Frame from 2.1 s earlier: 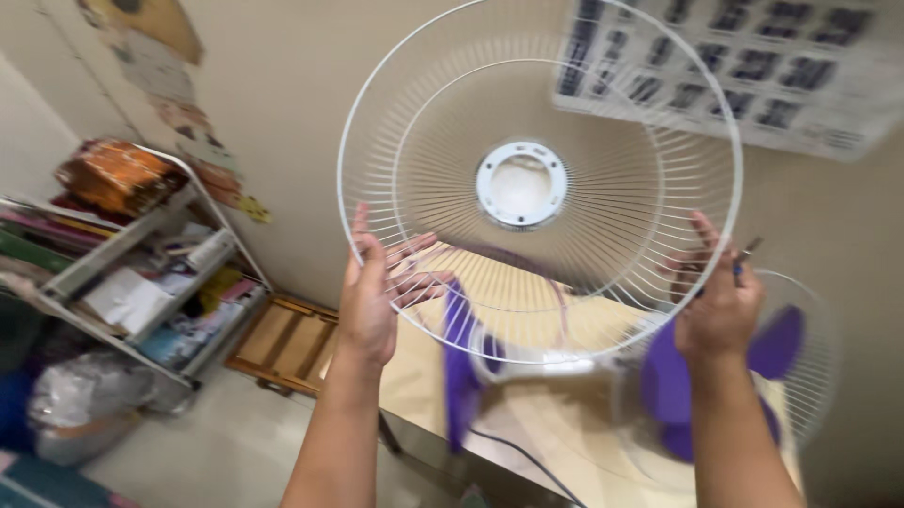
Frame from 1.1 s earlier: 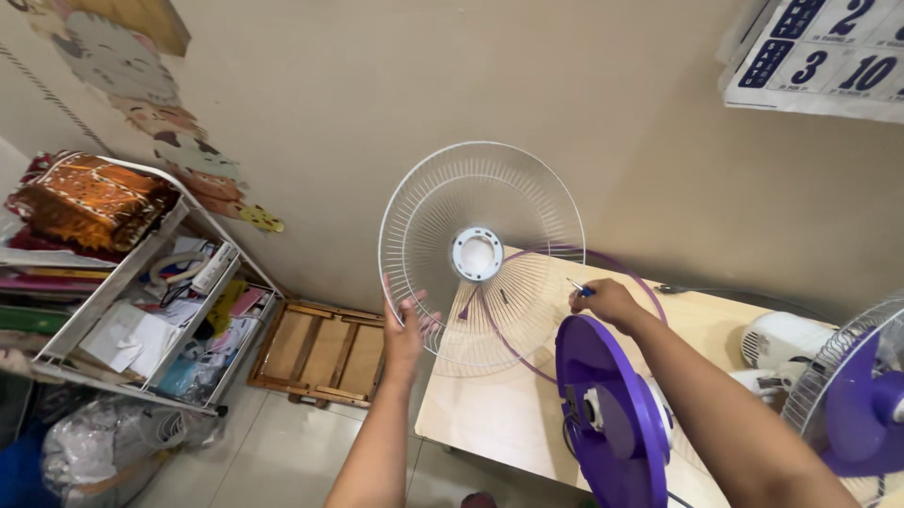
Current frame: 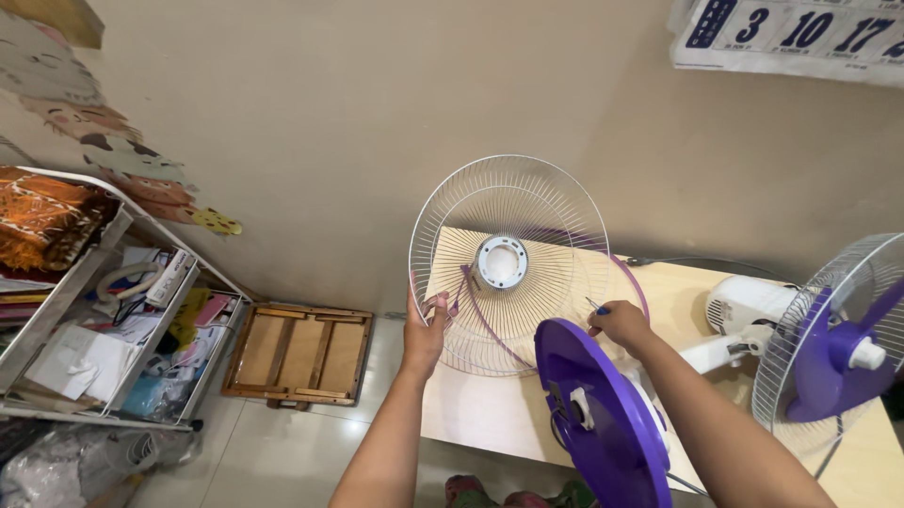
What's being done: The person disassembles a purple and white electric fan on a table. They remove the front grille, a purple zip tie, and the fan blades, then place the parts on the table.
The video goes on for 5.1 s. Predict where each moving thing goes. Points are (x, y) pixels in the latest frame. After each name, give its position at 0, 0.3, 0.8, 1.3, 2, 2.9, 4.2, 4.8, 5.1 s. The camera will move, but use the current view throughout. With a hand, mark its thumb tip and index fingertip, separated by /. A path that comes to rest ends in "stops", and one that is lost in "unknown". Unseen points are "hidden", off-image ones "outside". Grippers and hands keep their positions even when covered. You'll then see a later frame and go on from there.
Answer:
white wire front fan grille: (503, 262) (499, 263) (486, 275) (478, 281) (471, 290) stops
purple and white electric fan: (734, 347) (734, 347) (734, 347) (734, 347) (734, 347) (734, 347) (734, 347) (703, 348) (686, 344)
small blue-handled screwdriver: (599, 309) (599, 311) (603, 306) (649, 308) outside outside outside outside (886, 366)
left hand: (444, 295)/(411, 274) (440, 297)/(414, 278) (429, 301)/(406, 291) (417, 308)/(389, 305) (630, 303)/(609, 267) outside/(901, 360) (840, 372)/(827, 352) (726, 388)/(709, 331) (725, 370)/(705, 336)
right hand: (592, 321)/(592, 323) (590, 323)/(596, 332) (594, 315)/(601, 324) (632, 307)/(644, 328) outside (896, 351)/(891, 342) (891, 357)/(901, 334) (889, 353)/(890, 356) (861, 351)/(865, 364)

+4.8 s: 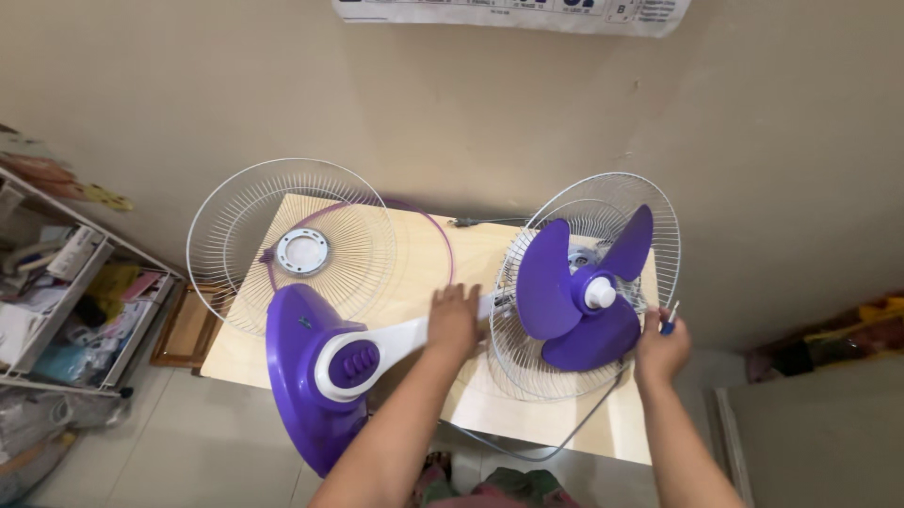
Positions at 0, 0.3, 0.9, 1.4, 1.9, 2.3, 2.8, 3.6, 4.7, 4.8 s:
purple and white electric fan: (492, 303) (492, 301) (493, 303) (491, 303) (487, 292) (490, 279) (499, 287) (574, 278) (540, 338) (539, 338)
small blue-handled screwdriver: (668, 322) (674, 324) (659, 332) (671, 328) (675, 321) hidden hidden outside (859, 301) (851, 299)
left hand: (481, 336)/(475, 284) (490, 321)/(479, 290) (488, 316)/(482, 294) (489, 314)/(479, 297) (497, 310)/(484, 286) (505, 307)/(485, 277) (517, 317)/(491, 274) (579, 329)/(571, 290) (546, 378)/(534, 348) (542, 376)/(529, 346)
right hand: (651, 307)/(659, 312) (653, 309)/(662, 322) (647, 324)/(640, 326) (657, 321)/(649, 329) (703, 292)/(671, 300) (648, 296)/(640, 296) (731, 302)/(707, 295) outside (802, 267)/(809, 272) (796, 267)/(801, 273)

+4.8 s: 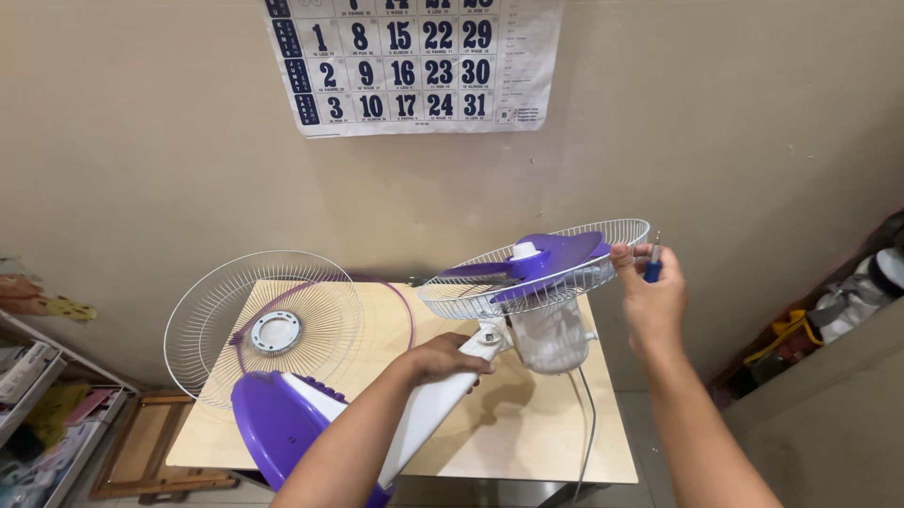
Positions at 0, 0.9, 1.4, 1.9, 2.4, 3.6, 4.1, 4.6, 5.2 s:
purple and white electric fan: (484, 343) (481, 346) (482, 347) (482, 348) (484, 349) (488, 347) (479, 350) (428, 349) (428, 349)
small blue-handled screwdriver: (654, 262) (630, 276) (622, 288) (628, 305) (587, 352) (585, 356) (587, 349) (401, 317) (251, 298)
left hand: (490, 371)/(481, 357) (487, 373)/(468, 368) (484, 372)/(469, 365) (485, 370)/(471, 360) (493, 368)/(468, 342) (491, 364)/(475, 332) (484, 373)/(455, 337) (353, 346)/(343, 313) (195, 376)/(192, 363)
right hand: (617, 247)/(630, 255) (599, 265)/(609, 273) (591, 281)/(602, 283) (604, 296)/(613, 299) (573, 350)/(568, 362) (565, 356)/(565, 354) (571, 338)/(573, 342) (375, 314)/(386, 315) (242, 288)/(242, 298)

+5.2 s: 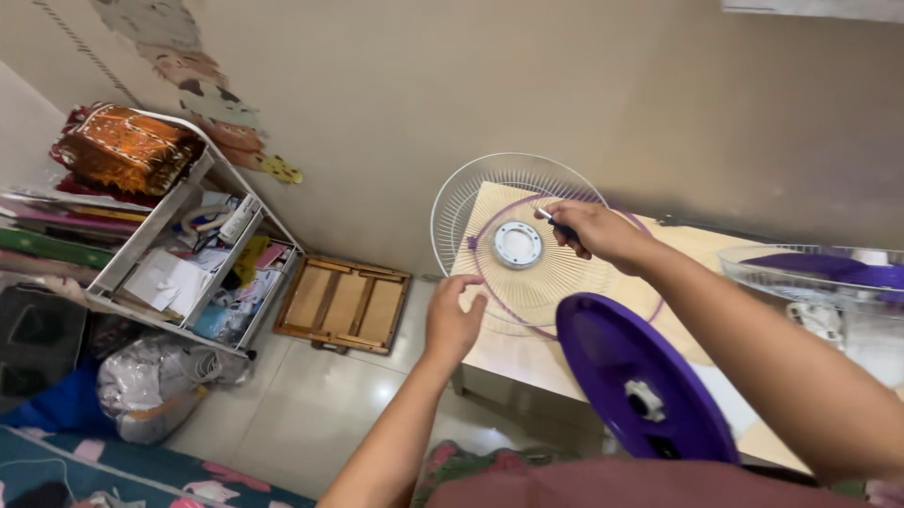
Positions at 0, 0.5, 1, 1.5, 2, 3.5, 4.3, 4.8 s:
white wire front fan grille: (517, 243) (517, 243) (508, 252) (509, 258) (507, 249) (529, 180) (552, 172) (501, 198)
small blue-handled screwdriver: (559, 226) (534, 264) (521, 270) (518, 271) (519, 268) (593, 199) (583, 186) (556, 233)
left hand: (481, 297)/(476, 282) (467, 275)/(467, 263) (495, 305)/(497, 273) (496, 313)/(502, 280) (494, 296)/(498, 270) (408, 166)/(412, 154) (428, 158)/(436, 142) (395, 195)/(397, 183)
right hand: (557, 213)/(540, 222) (539, 272)/(531, 263) (520, 276)/(524, 275) (519, 273)/(524, 274) (515, 275)/(521, 275) (575, 205)/(582, 191) (567, 192)/(570, 183) (543, 236)/(545, 232)

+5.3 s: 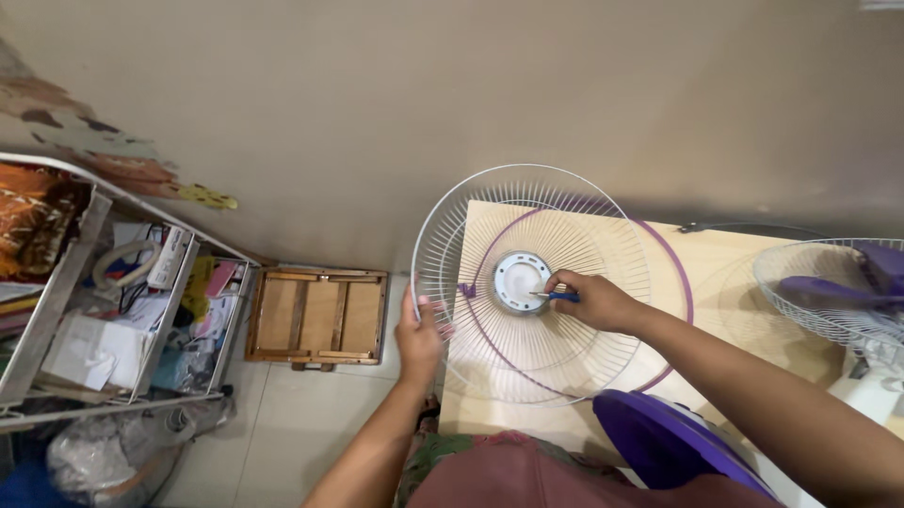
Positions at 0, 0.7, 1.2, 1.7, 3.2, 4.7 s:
white wire front fan grille: (523, 282) (533, 284) (536, 281) (533, 282) (575, 278) (569, 267)
small blue-handled screwdriver: (558, 296) (558, 305) (557, 304) (560, 305) (715, 258) (629, 279)
small dark screw: (515, 270) (515, 270) (515, 270) (515, 270) (515, 270) (586, 290)
left hand: (425, 296)/(415, 276) (520, 312)/(522, 294) (534, 316)/(531, 304) (532, 316)/(534, 303) (464, 274)/(473, 263) (604, 292)/(604, 286)
right hand: (552, 305)/(550, 293) (555, 314)/(554, 307) (557, 312)/(556, 305) (559, 312)/(559, 306) (700, 267)/(700, 271) (611, 296)/(627, 300)

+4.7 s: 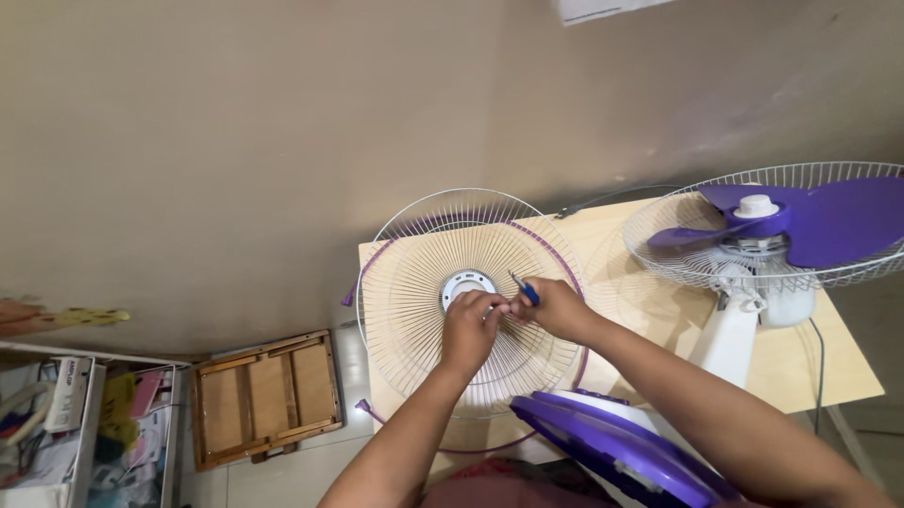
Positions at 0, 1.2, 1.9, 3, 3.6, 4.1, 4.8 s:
small blue-handled screwdriver: (525, 289) (498, 319) (493, 318) (476, 326) stops
small dark screw: (489, 310) (470, 313) (470, 313) (470, 313) hidden hidden hidden
left hand: (505, 308)/(503, 302) (457, 337)/(457, 321) (479, 335)/(472, 320) stops
right hand: (515, 309)/(529, 309) (497, 324)/(503, 328) (494, 326)/(495, 317) (482, 335)/(496, 329) (488, 326)/(497, 322) (491, 329)/(494, 327) (483, 331)/(481, 333)

